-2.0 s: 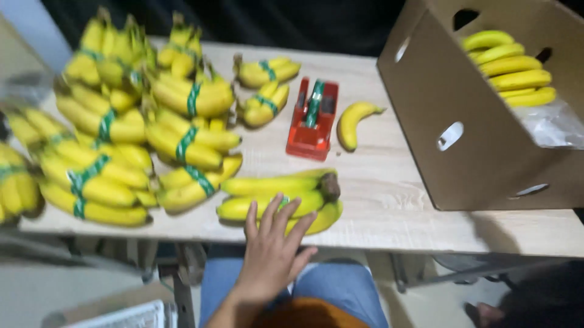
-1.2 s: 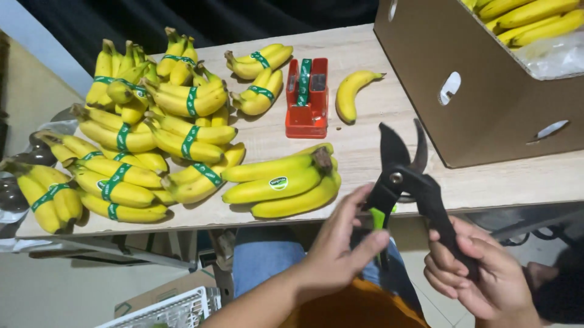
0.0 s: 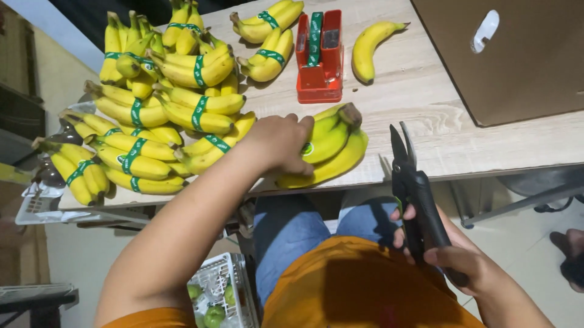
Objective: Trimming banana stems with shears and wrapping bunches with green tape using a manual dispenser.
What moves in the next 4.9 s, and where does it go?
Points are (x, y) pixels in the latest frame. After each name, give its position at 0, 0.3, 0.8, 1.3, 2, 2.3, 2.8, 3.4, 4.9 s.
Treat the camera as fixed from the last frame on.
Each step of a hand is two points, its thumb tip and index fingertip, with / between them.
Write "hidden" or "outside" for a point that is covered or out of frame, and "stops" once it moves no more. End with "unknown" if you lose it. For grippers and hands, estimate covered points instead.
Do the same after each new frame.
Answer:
black and green pruning shears: (416, 200) (404, 192) (398, 172) (384, 165) (369, 173) (364, 172) (368, 167) (379, 167) (433, 113)
banana bunch with oval sticker: (315, 148) (335, 146) (343, 143) (345, 142) (343, 140) (344, 139) (339, 136) (334, 137) (319, 150)
left hand: (311, 174)/(305, 129) (340, 167)/(313, 149) (342, 166)/(316, 148) (346, 173)/(324, 157) (341, 166)/(325, 163) (343, 167)/(325, 162) (352, 178)/(323, 128) (352, 173)/(321, 123) (333, 176)/(310, 120)
right hand: (428, 257)/(405, 216) (444, 243)/(394, 205) (452, 207)/(384, 178) (423, 190)/(373, 180) (398, 207)/(358, 181) (399, 204)/(358, 178) (392, 189)/(367, 177) (389, 199)/(397, 184) (353, 140)/(363, 113)

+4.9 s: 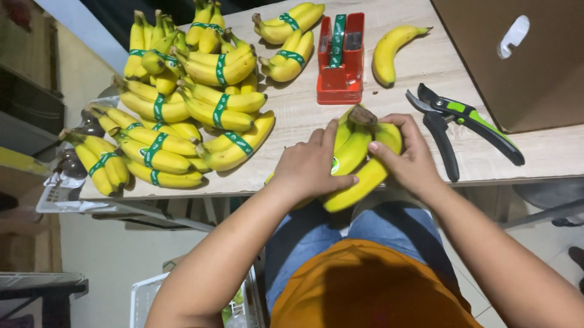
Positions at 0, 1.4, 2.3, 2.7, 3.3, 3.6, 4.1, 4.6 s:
black and green pruning shears: (456, 120) (448, 125) (433, 196) (427, 196) (447, 199) (442, 195) (458, 202) (455, 134)
banana bunch with oval sticker: (339, 153) (332, 153) (322, 152) (321, 154) (332, 155) (328, 158) (325, 159) (330, 158)
long single banana: (370, 173) (430, 37) stops
left hand: (352, 179)/(330, 122) (336, 181)/(327, 124) (329, 186)/(335, 143) (327, 182)/(342, 140) (342, 162)/(352, 140) (340, 159)/(351, 140) (336, 184)/(345, 142) (355, 188)/(344, 140)
right hand: (373, 144)/(384, 118) (422, 180)/(447, 124) (532, 238)/(427, 206) (516, 234)/(416, 199) (508, 213)/(437, 211) (480, 221)/(435, 199) (488, 224)/(447, 207) (452, 168)/(477, 136)

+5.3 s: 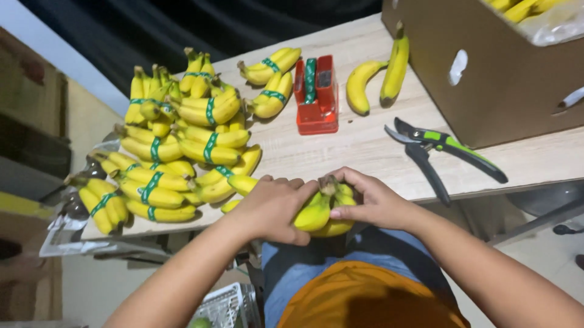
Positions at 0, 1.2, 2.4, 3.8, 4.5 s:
banana bunch with oval sticker: (297, 207) (286, 275) (296, 260) (225, 239) (308, 183)
pair of bananas without sticker: hidden hidden hidden (371, 228) (326, 79)
left hand: (304, 240)/(316, 190) (284, 321)/(321, 254) (318, 304)/(323, 252) (262, 273)/(248, 223) (325, 168)/(302, 147)
right hand: (331, 218)/(327, 190) (350, 290)/(350, 271) (354, 272)/(347, 259) (433, 216)/(445, 211) (400, 117)/(420, 82)

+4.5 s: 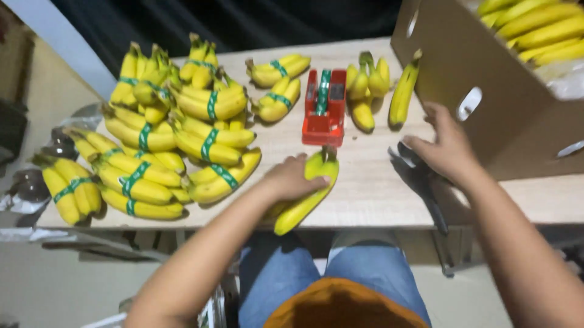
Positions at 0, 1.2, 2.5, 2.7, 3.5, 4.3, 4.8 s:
black and green pruning shears: (418, 178) (437, 229) (403, 216) (406, 217) (409, 223) (582, 31) (461, 126)
banana bunch with oval sticker: (306, 193) (348, 198) (317, 237) (316, 239) (321, 249) (450, 116) (305, 162)
left hand: (327, 181)/(303, 156) (339, 187)/(342, 181) (297, 211)/(340, 228) (296, 215)/(341, 230) (308, 228)/(342, 245) (333, 111)/(374, 117) (292, 153)/(294, 152)
right hand: (406, 140)/(428, 109) (473, 279)/(410, 239) (394, 274)/(421, 214) (401, 273)/(429, 213) (404, 271)/(429, 216) outside/(503, 67) (463, 152)/(440, 139)

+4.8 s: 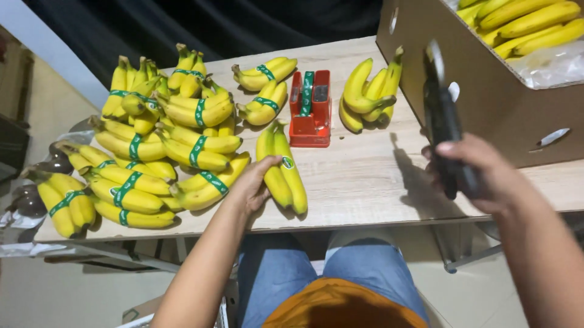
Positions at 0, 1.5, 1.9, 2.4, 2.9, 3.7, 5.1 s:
black and green pruning shears: (443, 123) (434, 156) (458, 132) (442, 122) (504, 79) (487, 133) (433, 195)
banana bunch with oval sticker: (281, 169) (300, 169) (300, 169) (300, 169) (300, 169) (300, 169) (269, 146)
pair of bananas without sticker: (365, 91) (359, 91) (366, 52) (385, 60) outside (392, 139) (392, 138)
left hand: (282, 158)/(284, 156) (330, 69)/(341, 64) (374, 84)/(360, 27) (377, 98)/(387, 31) (456, 40)/outside (405, 151)/(360, 130) (269, 194)/(258, 179)
right hand: (446, 149)/(424, 137) (430, 194)/(406, 161) (455, 173)/(425, 144) (444, 163)/(413, 136) (501, 113)/(457, 96) (492, 178)/(448, 148) (454, 231)/(464, 183)

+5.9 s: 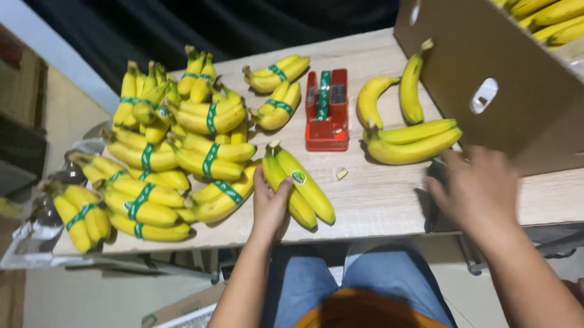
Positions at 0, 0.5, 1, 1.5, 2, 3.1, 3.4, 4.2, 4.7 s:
black and green pruning shears: (435, 191) (448, 172) stops
banana bunch with oval sticker: (297, 187) (309, 199) (319, 204) (323, 206) (337, 207) (334, 182) (337, 183) (317, 182) (327, 180)
pair of bananas without sticker: (411, 143) (400, 129) (407, 127) stops
green printed tape: (324, 95) (324, 95) (324, 95) (324, 95) (324, 95) (323, 104) (323, 104) (323, 128) (339, 168)
left hand: (287, 178)/(262, 164) (276, 165)/(272, 166) (283, 190)/(279, 171) (296, 195)/(292, 162) (317, 225)/(293, 180) (333, 205)/(316, 159) (335, 205)/(317, 161) (334, 201)/(315, 161) (328, 200)/(308, 163)
right hand: (425, 179)/(445, 159) (393, 139)/(393, 132) (344, 178)/(337, 171) (532, 23)/(545, 24) (325, 153)/(335, 126) (329, 121)/(337, 129) (328, 121)/(336, 128) (343, 165)/(340, 169) (377, 271)/(362, 249)

